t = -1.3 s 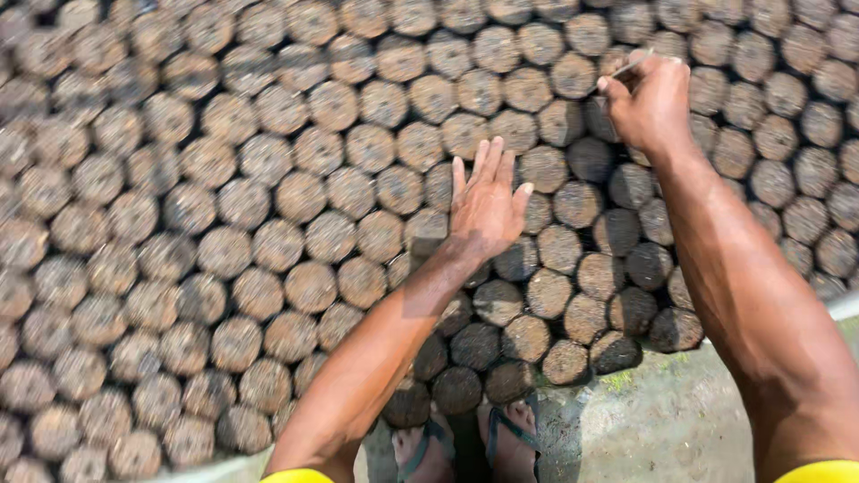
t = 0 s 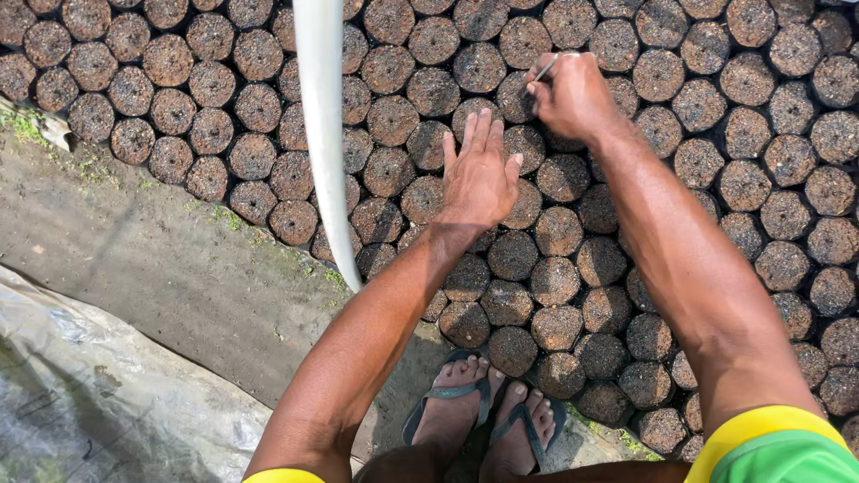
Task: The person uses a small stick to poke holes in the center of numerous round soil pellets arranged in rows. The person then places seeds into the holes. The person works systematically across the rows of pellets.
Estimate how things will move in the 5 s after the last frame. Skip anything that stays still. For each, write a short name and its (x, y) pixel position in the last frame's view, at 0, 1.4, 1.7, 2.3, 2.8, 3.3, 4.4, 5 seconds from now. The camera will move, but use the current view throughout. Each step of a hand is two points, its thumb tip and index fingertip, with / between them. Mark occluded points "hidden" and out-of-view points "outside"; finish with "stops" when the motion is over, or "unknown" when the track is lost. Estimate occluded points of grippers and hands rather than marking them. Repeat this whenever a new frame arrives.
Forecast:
small thin stick: (546, 70) (566, 107) (558, 106) (611, 123) (598, 137) (616, 127) (643, 162) (719, 187)
left hand: (517, 158)/(493, 121) (540, 168)/(518, 130) (544, 171)/(523, 133) (561, 179)/(545, 137) (566, 184)/(552, 146) (582, 193)/(568, 152) (613, 209)/(605, 168) (641, 227)/(638, 186)
right hand: (538, 83)/(531, 83) (560, 118)/(556, 118) (543, 122)/(562, 120) (594, 135)/(594, 134) (584, 146)/(584, 149) (598, 139)/(605, 135) (633, 177)/(637, 182) (696, 194)/(694, 198)

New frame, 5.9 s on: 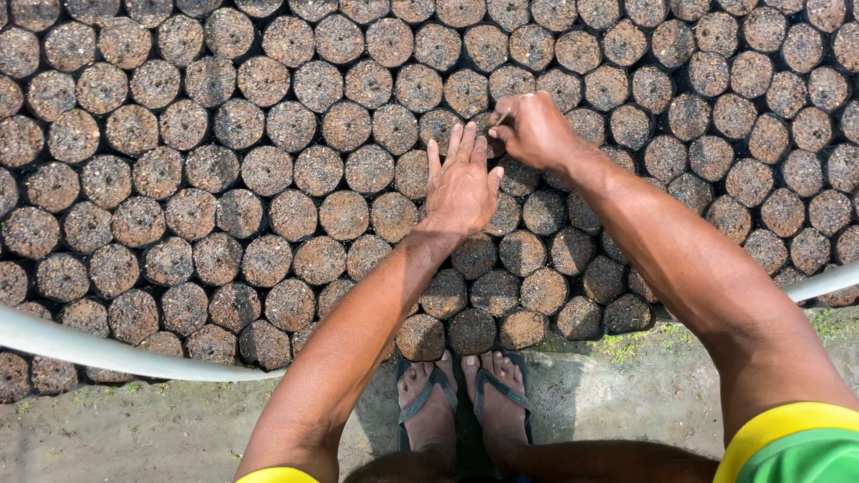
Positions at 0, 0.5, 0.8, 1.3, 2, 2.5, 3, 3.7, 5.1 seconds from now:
small thin stick: (505, 117) (567, 106) (563, 114) (546, 114) (627, 112) (611, 122) (612, 122) (682, 120) (760, 115)
left hand: (497, 171)/(476, 139) (525, 177)/(507, 142) (534, 178)/(516, 143) (538, 179)/(519, 146) (574, 182)/(560, 147) (584, 181)/(571, 146) (595, 185)/(582, 147) (629, 191)/(619, 153) (674, 203)/(667, 163)
right hand: (497, 125)/(496, 128) (549, 122)/(551, 121) (546, 127)/(547, 127) (536, 131)/(543, 135) (613, 123)/(608, 124) (607, 134)/(600, 135) (601, 132)/(599, 133) (661, 129)/(660, 133) (736, 123)/(732, 125)

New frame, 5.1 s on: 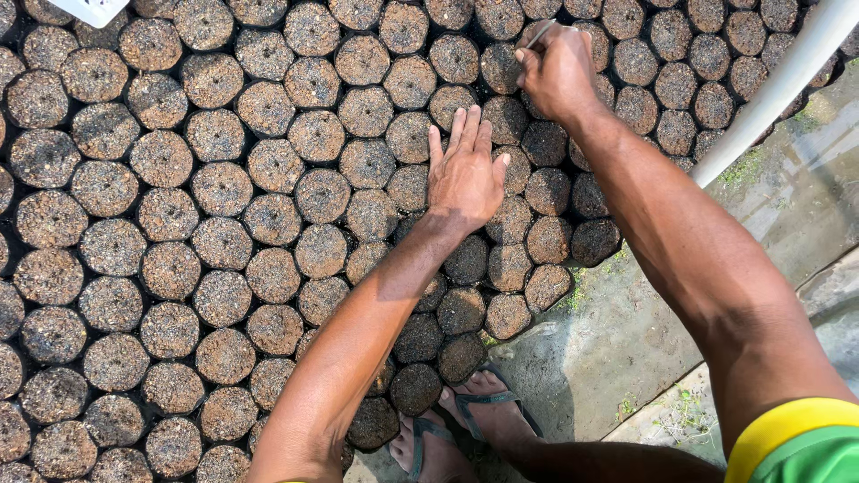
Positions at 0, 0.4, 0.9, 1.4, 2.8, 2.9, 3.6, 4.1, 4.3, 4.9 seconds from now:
small thin stick: (540, 35) (537, 49) (525, 42) (580, 22) (241, 186) (185, 236) (128, 303) (97, 316) (105, 288) (164, 283)
left hand: (505, 160)/(482, 122) (505, 156)/(481, 121) (503, 156)/(482, 121) (516, 151)/(493, 117) (281, 265)/(238, 242) (224, 300)/(174, 285) (157, 376)/(102, 372) (164, 370)/(114, 365) (165, 367)/(114, 361) (189, 346)/(136, 334)
right hand: (524, 53)/(523, 55) (527, 62)/(520, 63) (513, 55)/(521, 63) (564, 27)/(562, 36) (240, 208)/(240, 201) (185, 256)/(188, 252) (132, 315)/(132, 313) (108, 331)/(113, 322) (114, 309)/(126, 302) (171, 285)/(170, 291)

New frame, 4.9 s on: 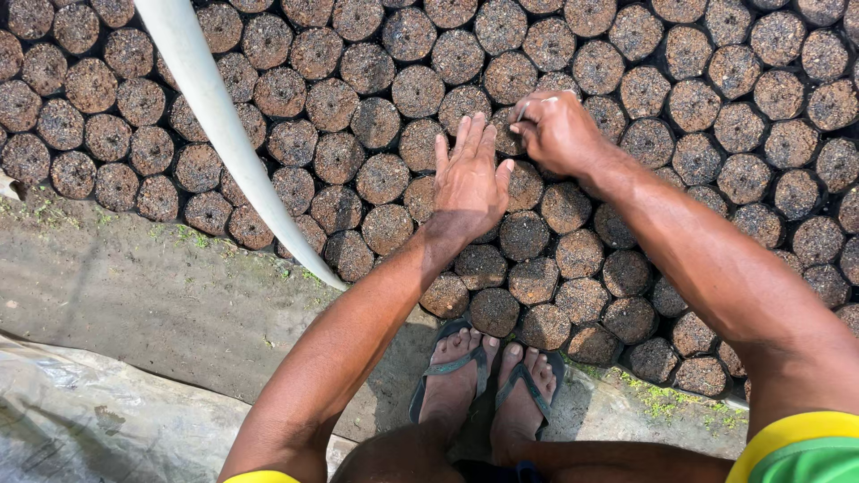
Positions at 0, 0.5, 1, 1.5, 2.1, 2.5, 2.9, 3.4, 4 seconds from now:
small thin stick: (521, 114) (537, 108) (579, 131) (566, 146) (644, 157) (619, 172) (657, 159) (692, 183) (686, 182)
left hand: (507, 164)/(487, 126) (523, 170)/(504, 131) (553, 180)/(539, 141) (562, 184)/(547, 144) (592, 194)/(580, 155) (595, 198)/(586, 155) (599, 189)/(592, 149) (611, 166)/(606, 139) (598, 168)/(600, 143)
right hand: (522, 119)/(516, 122) (527, 123)/(536, 118) (569, 148)/(570, 145) (560, 158)/(571, 151) (623, 171)/(628, 171) (615, 180)/(618, 179) (636, 171)/(641, 171) (670, 191)/(676, 196) (672, 189)/(684, 200)

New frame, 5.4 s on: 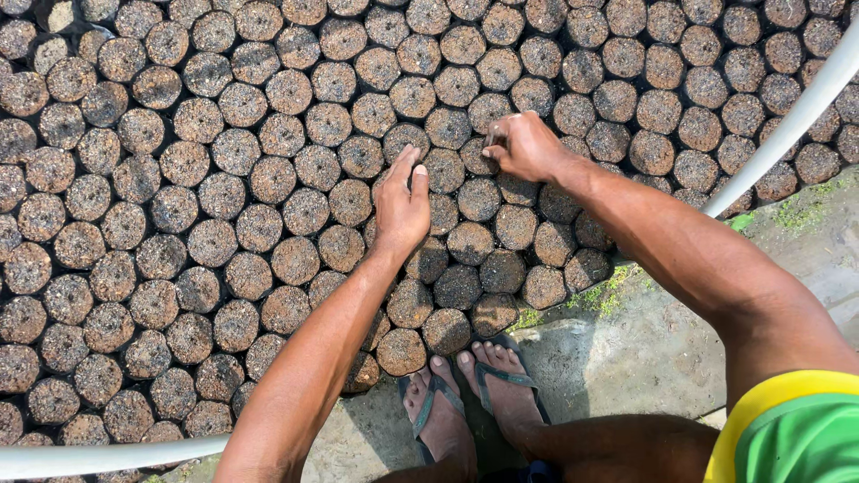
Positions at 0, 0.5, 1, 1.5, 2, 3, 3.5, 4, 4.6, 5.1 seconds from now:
small thin stick: (490, 138) (549, 120) (530, 136) (613, 87) (599, 103) (655, 85) (637, 95) (666, 114) (640, 133) (636, 128)
left hand: (420, 169)/(415, 151) (453, 163)/(450, 144) (465, 165)/(463, 144) (488, 160)/(487, 141) (497, 159)/(496, 138) (529, 156)/(528, 138) (529, 158)/(528, 140) (541, 156)/(540, 137) (534, 160)/(534, 140) (528, 163)/(526, 145)
right hand: (489, 149)/(493, 152) (544, 133)/(539, 136) (534, 140)/(528, 147) (592, 99)/(592, 105) (588, 115)/(585, 117) (639, 96)/(634, 99) (639, 102)/(629, 110) (645, 120)/(643, 124) (628, 141)/(625, 143) (625, 136)/(628, 142)

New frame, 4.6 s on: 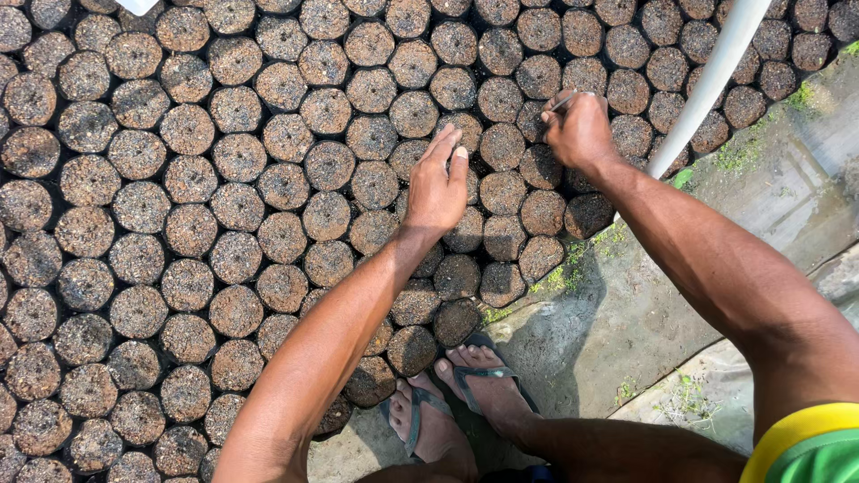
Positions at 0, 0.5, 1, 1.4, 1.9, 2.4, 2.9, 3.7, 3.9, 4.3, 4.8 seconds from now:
small thin stick: (561, 105) (556, 101) (519, 127) (496, 138) (453, 163) (432, 172) (415, 183) (369, 211) (365, 203) (320, 227) (310, 243)
left hand: (459, 153)/(456, 132) (454, 157)/(450, 137) (445, 160)/(443, 142) (428, 168)/(425, 149) (390, 181)/(387, 162) (357, 191)/(354, 173) (337, 200)/(336, 180) (288, 220)/(284, 199) (274, 224)/(270, 204) (256, 237)/(253, 216) (232, 257)/(229, 236)
right hand: (552, 115)/(550, 117) (547, 111)/(551, 116) (506, 137)/(510, 139) (490, 147)/(501, 151) (440, 177)/(442, 170) (432, 184)/(427, 184) (402, 198)/(409, 190) (362, 224)/(377, 212) (358, 219)/(370, 211) (315, 244)/(313, 240) (310, 257)/(328, 248)

